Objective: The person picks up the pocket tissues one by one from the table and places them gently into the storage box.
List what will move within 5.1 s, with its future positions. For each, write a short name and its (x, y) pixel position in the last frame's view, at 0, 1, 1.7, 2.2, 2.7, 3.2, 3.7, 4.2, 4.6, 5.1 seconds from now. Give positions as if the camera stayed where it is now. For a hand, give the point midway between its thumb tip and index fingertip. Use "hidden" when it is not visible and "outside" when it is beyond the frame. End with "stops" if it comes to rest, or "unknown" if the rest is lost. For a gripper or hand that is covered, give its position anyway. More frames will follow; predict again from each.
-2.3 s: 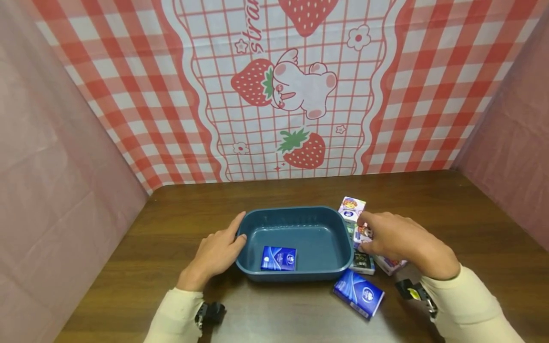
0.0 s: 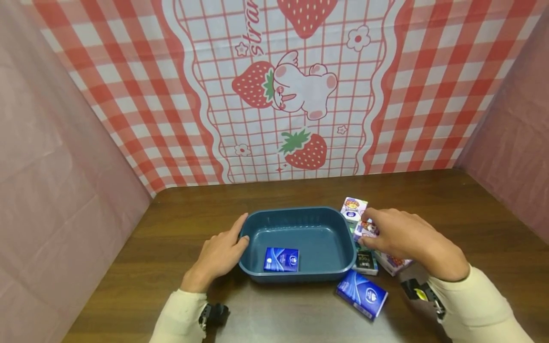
white and purple cartoon tissue pack: (367, 230) (367, 227) (368, 224) (360, 226) (357, 227) (354, 227) (346, 230) (341, 232) (338, 234) (333, 236)
right hand: (363, 233) (363, 229) (362, 225) (355, 225) (353, 226) (349, 226) (342, 231) (337, 233) (334, 235) (330, 238)

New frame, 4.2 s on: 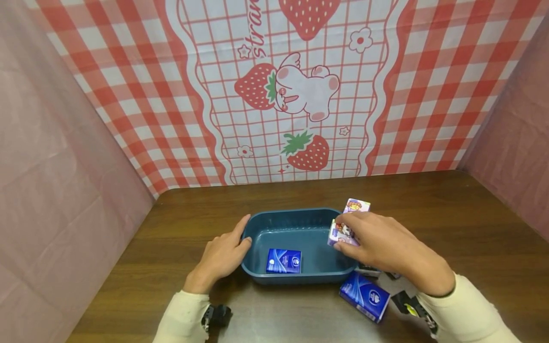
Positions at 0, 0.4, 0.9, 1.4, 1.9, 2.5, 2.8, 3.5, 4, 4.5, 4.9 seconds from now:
white and purple cartoon tissue pack: (344, 233) (340, 236) (336, 237) (331, 239) (329, 242) (325, 246) (325, 247) (323, 249) stops
right hand: (339, 234) (336, 237) (332, 239) (328, 242) (324, 243) (321, 247) (322, 248) (320, 250) stops

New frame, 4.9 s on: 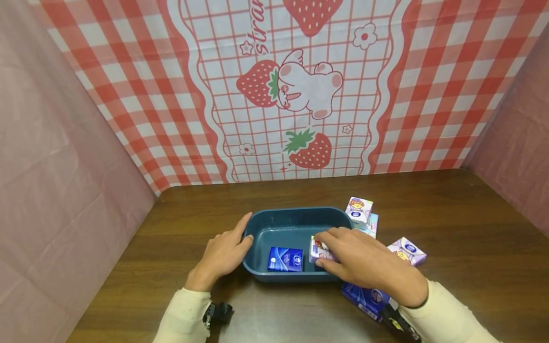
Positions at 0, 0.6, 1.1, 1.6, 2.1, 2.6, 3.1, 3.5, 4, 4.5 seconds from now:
right hand: (319, 249) (319, 249) (319, 250) (319, 252) (321, 252) (323, 248) (327, 244) (328, 242) (334, 237) (336, 236)

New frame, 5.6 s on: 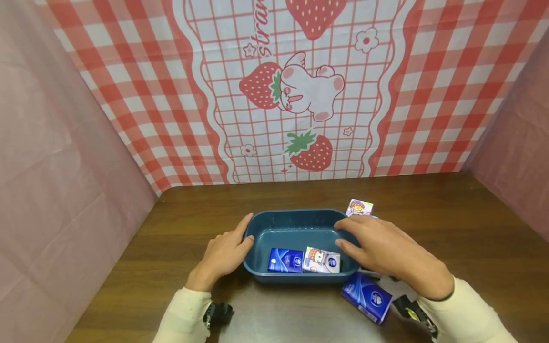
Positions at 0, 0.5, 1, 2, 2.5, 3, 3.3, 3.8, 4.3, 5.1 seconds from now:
right hand: (340, 237) (349, 235) (357, 235) (365, 238) (370, 241) (380, 251) (383, 253) (388, 255) (389, 255) (395, 252)

